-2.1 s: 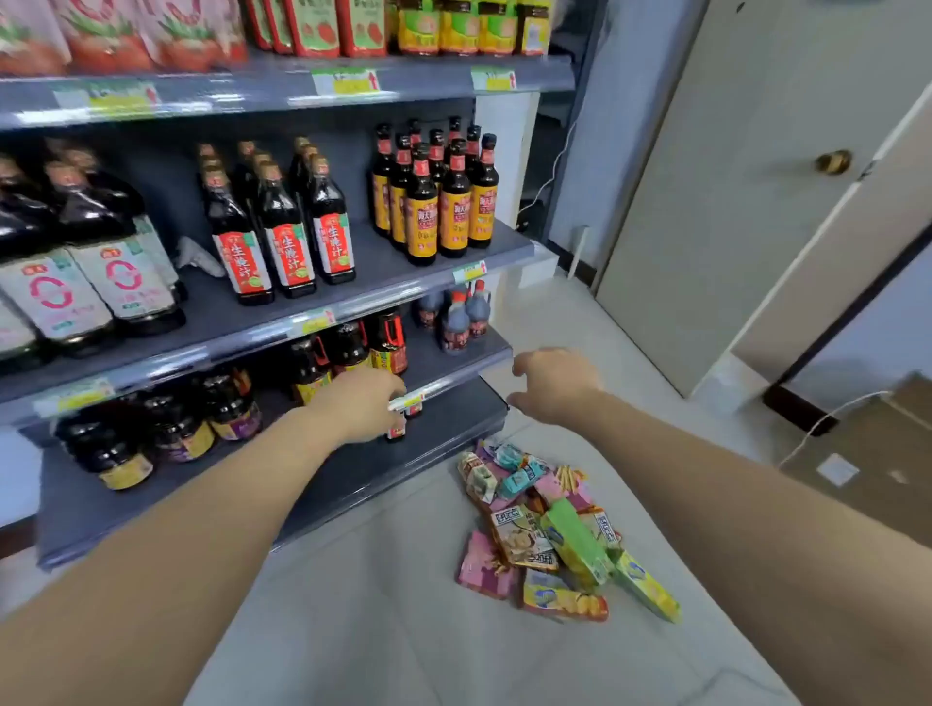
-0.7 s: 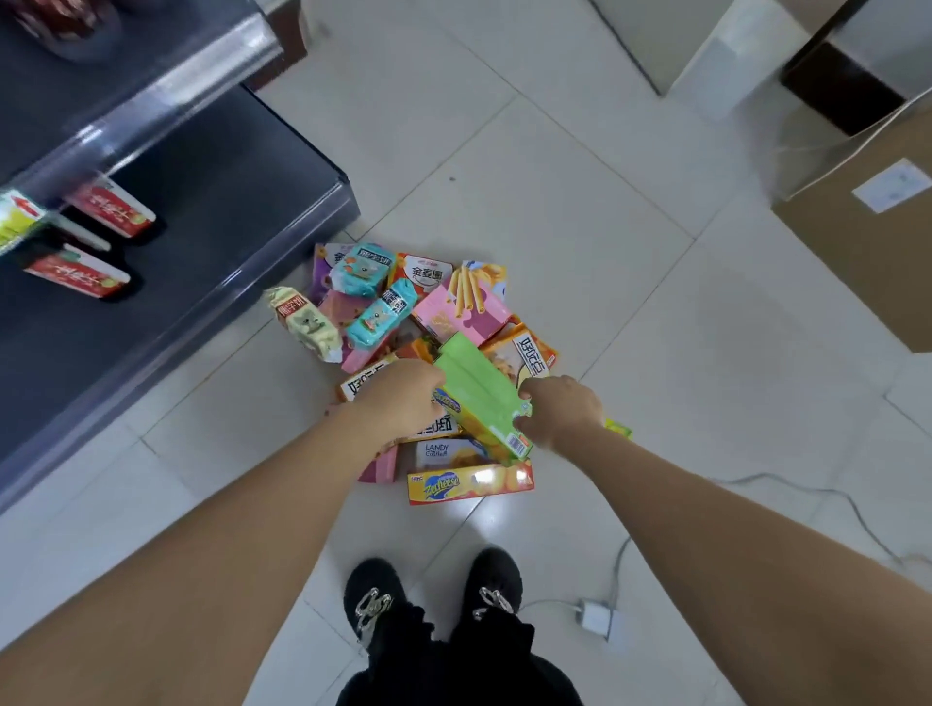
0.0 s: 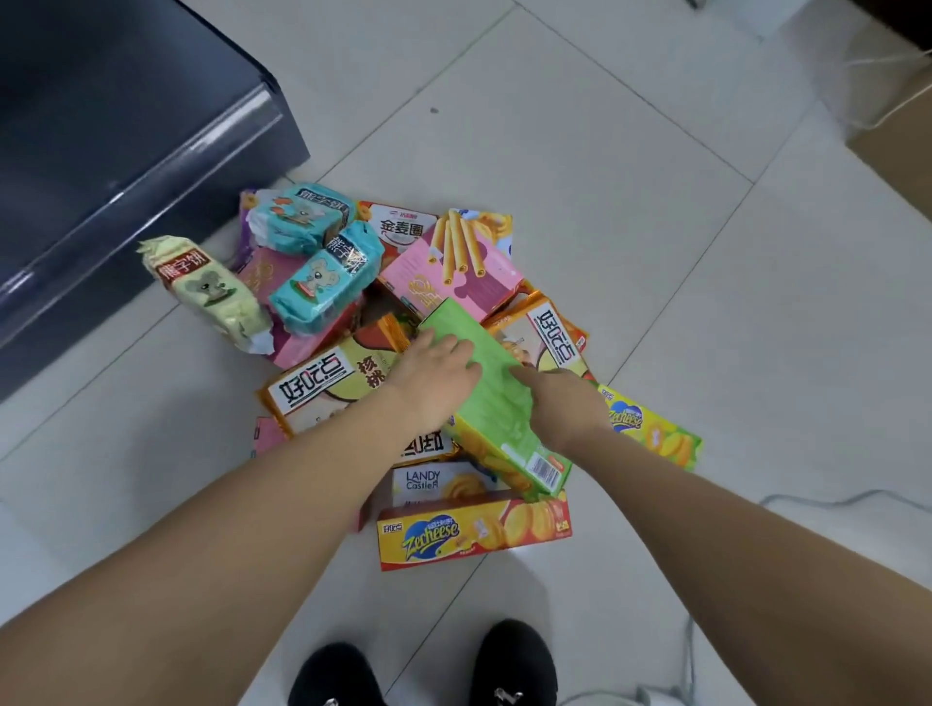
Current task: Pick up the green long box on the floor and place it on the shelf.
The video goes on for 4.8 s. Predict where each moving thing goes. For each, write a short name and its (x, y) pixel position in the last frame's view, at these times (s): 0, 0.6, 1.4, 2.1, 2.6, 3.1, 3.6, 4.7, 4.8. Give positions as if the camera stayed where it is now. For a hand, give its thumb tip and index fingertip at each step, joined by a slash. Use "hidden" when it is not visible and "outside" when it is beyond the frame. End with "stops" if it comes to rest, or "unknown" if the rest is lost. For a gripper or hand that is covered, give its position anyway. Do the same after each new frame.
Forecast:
long green Zecheese box: (495, 396) (407, 331) hidden hidden hidden hidden hidden hidden hidden
long green Zecheese box: hidden (495, 385) outside hidden hidden hidden hidden hidden hidden
left hand: (433, 393)/(470, 358) (360, 359)/(367, 293) unknown
right hand: (548, 398)/(511, 359) (505, 416)/(514, 366) unknown

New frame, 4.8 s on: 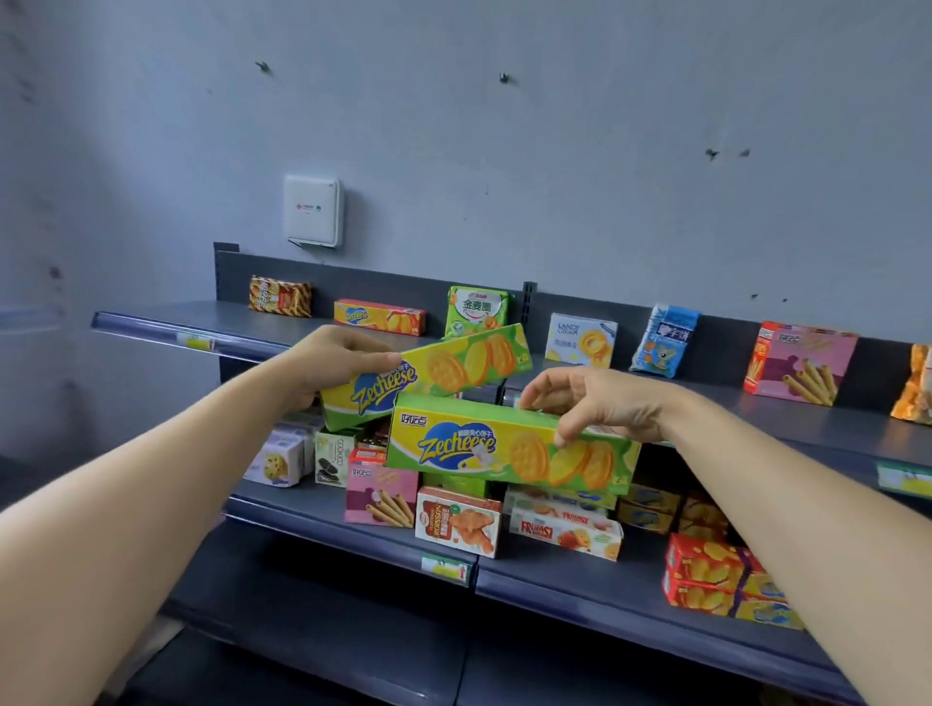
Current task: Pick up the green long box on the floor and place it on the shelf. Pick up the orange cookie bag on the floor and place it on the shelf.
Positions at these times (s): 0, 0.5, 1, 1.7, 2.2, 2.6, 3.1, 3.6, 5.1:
long green Zecheese box: (430, 373) (338, 324) (343, 303) (352, 315) (364, 313) (362, 311) (361, 306) (361, 306) hidden
long green Zecheese box: (513, 447) (404, 373) (386, 333) (361, 333) (355, 328) (350, 322) (353, 324) (353, 324) hidden
left hand: (402, 363)/(398, 359) (317, 319)/(313, 311) (327, 297)/(324, 290) (341, 310)/(344, 304) (336, 292)/(332, 292) (325, 277)/(325, 291) (377, 270)/(381, 274) (482, 322)/(493, 315) unknown
right hand: (562, 449)/(526, 413) (431, 378)/(413, 352) (407, 332)/(390, 317) (377, 332)/(364, 318) (369, 330)/(359, 313) (364, 315)/(362, 300) (420, 300)/(415, 292) (548, 345)/(550, 339) unknown

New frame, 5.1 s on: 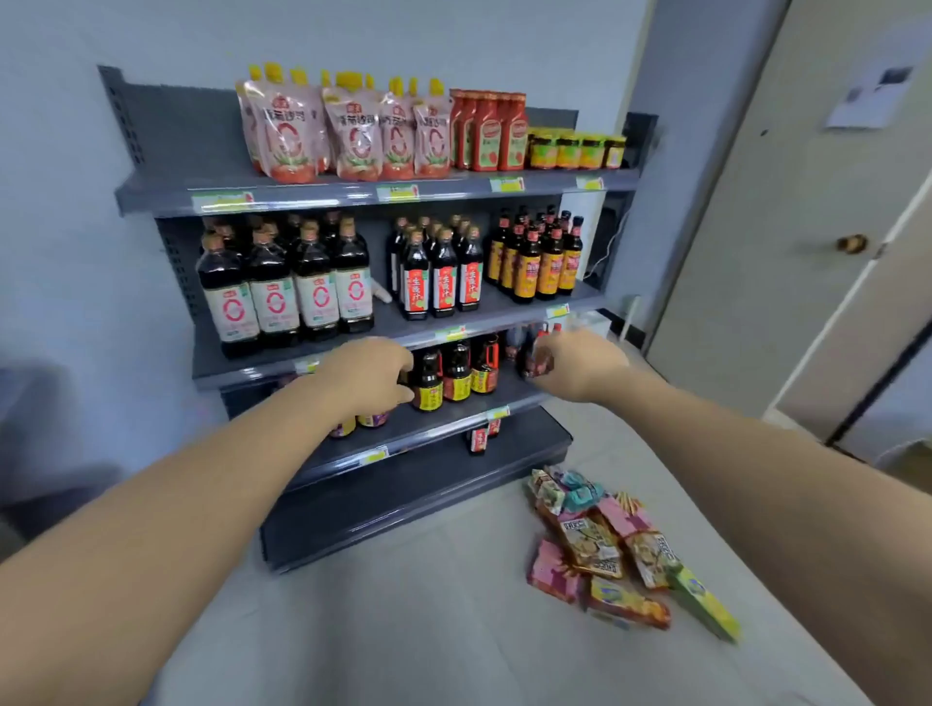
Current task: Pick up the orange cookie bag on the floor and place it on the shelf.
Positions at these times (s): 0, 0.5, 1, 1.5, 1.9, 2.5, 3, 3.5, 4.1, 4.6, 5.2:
orange walnut cookie bag: (590, 542) (590, 542) (590, 542) (590, 542) (590, 542) (591, 543) (594, 552) (602, 524) (610, 482) (612, 385) (613, 325)
orange walnut cookie bag: hidden (608, 565) (608, 565) (608, 565) (608, 565) hidden hidden hidden (596, 456) (567, 383) (584, 309)
left hand: (413, 390)/(409, 366) (562, 388)/(554, 379) (602, 400)/(595, 399) (599, 440)/(594, 442) (583, 502)/(577, 505) (576, 537)/(574, 534) (585, 544)/(579, 545) (588, 515)/(580, 519) (587, 468)/(588, 472) (556, 376)/(554, 383) (585, 294)/(576, 309)
right hand: (540, 377)/(537, 366) (656, 398)/(651, 388) (670, 412)/(667, 410) (647, 451)/(645, 451) (626, 506)/(627, 508) (606, 537)/(612, 543) (603, 541)/(616, 559) (612, 515)/(617, 525) (624, 466)/(624, 478) (629, 378)/(621, 381) (617, 304)/(603, 304)

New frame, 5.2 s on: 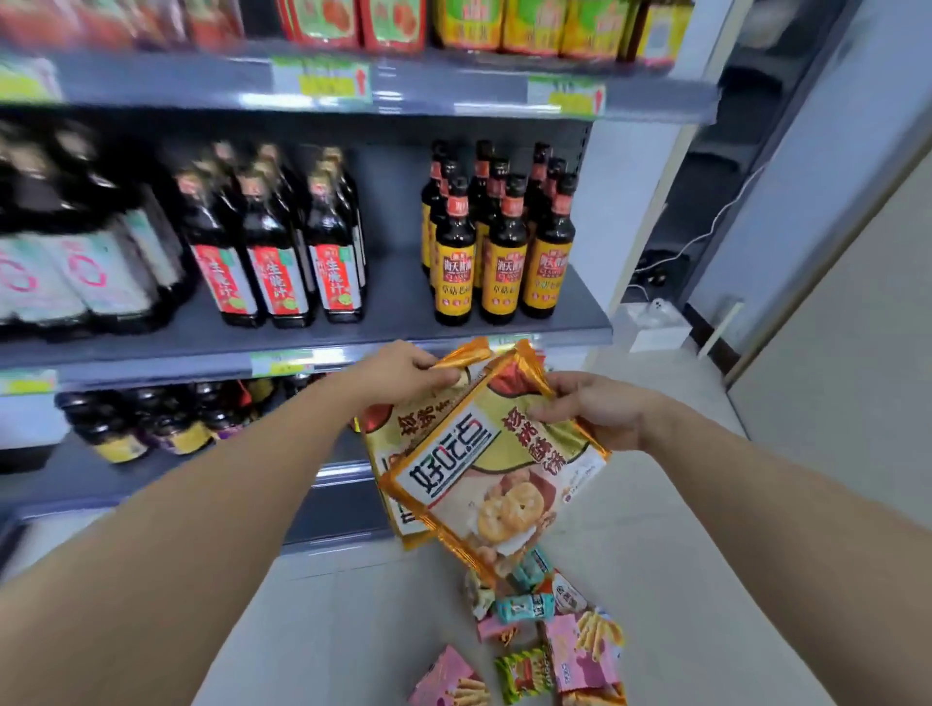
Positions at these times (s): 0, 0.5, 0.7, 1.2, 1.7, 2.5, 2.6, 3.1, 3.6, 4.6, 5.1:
orange walnut cookie bag: (495, 466) (400, 399) (330, 363) (131, 134) outside outside hidden hidden hidden hidden hidden
orange walnut cookie bag: (412, 425) (291, 343) (213, 302) outside outside outside outside hidden hidden hidden hidden
left hand: (463, 371)/(441, 398) (376, 266)/(366, 311) (306, 214)/(296, 228) (13, 237)/(23, 226) outside unknown
right hand: (524, 417)/(503, 402) (436, 321)/(407, 303) (378, 269)/(351, 255) (216, 71)/(203, 84) (11, 10)/(55, 51) outside outside unknown

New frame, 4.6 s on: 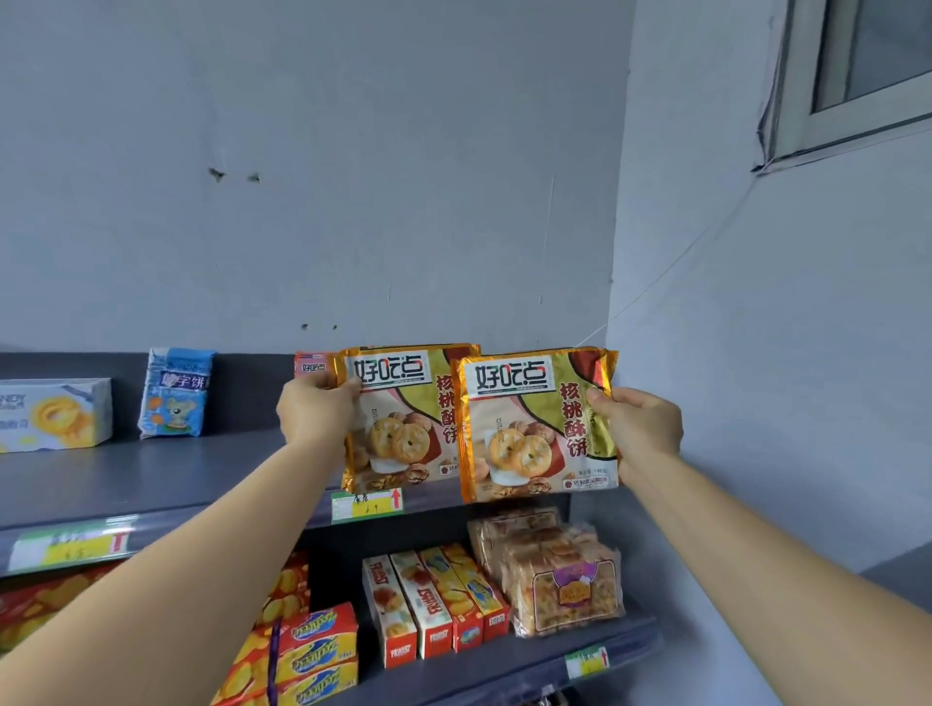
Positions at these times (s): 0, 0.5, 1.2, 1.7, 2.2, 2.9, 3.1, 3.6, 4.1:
orange walnut cookie bag: (537, 424) (532, 392) (512, 404) (493, 404) (479, 404) stops
orange walnut cookie bag: (403, 418) (428, 396) (437, 409) (459, 368) (457, 366) (463, 376) stops
left hand: (356, 373)/(352, 379) (409, 358)/(411, 363) (445, 374)/(442, 375) (441, 373)/(445, 374) (431, 356)/(443, 380) (464, 362)/(443, 349) (481, 375)/(469, 362) (537, 456)/(536, 440) (631, 607)/(639, 571)
right hand: (579, 390)/(594, 394) (559, 371)/(571, 370) (536, 389)/(541, 387) (518, 392)/(523, 391) (504, 389)/(510, 389) (529, 395)/(536, 387) (539, 407)/(545, 401) (608, 500)/(625, 492) outside/(798, 694)

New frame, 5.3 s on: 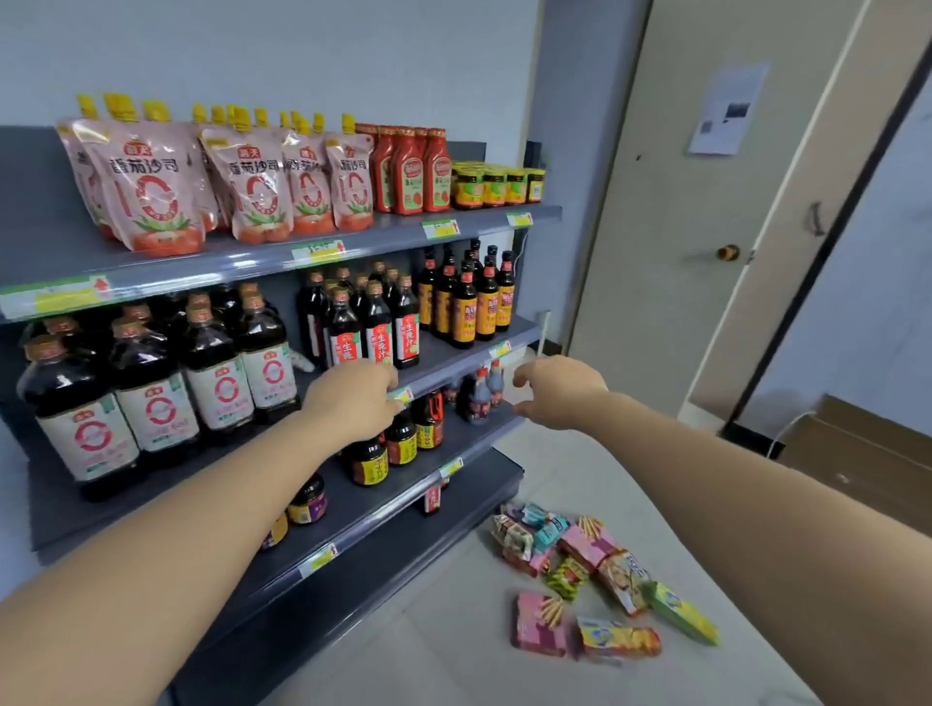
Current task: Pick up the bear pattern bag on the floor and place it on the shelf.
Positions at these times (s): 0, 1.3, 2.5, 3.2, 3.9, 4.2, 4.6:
cream bear pattern bag: (511, 536) (511, 536) (511, 536) (517, 527) (530, 514) (530, 471) (531, 402)
teal bear pattern bag: (549, 533) (549, 533) (549, 533) (550, 529) (552, 519) (554, 478) (557, 403)
left hand: (402, 396)/(392, 382) (561, 428)/(556, 429) (510, 526)/(507, 534) (529, 522)/(517, 536) (532, 518)/(524, 517) (531, 474)/(526, 467) (531, 404)/(525, 396)
right hand: (516, 402)/(517, 386) (630, 441)/(630, 437) (545, 524)/(551, 527) (542, 533)/(557, 527) (549, 526)/(560, 519) (557, 478)/(563, 471) (565, 401)/(564, 394)

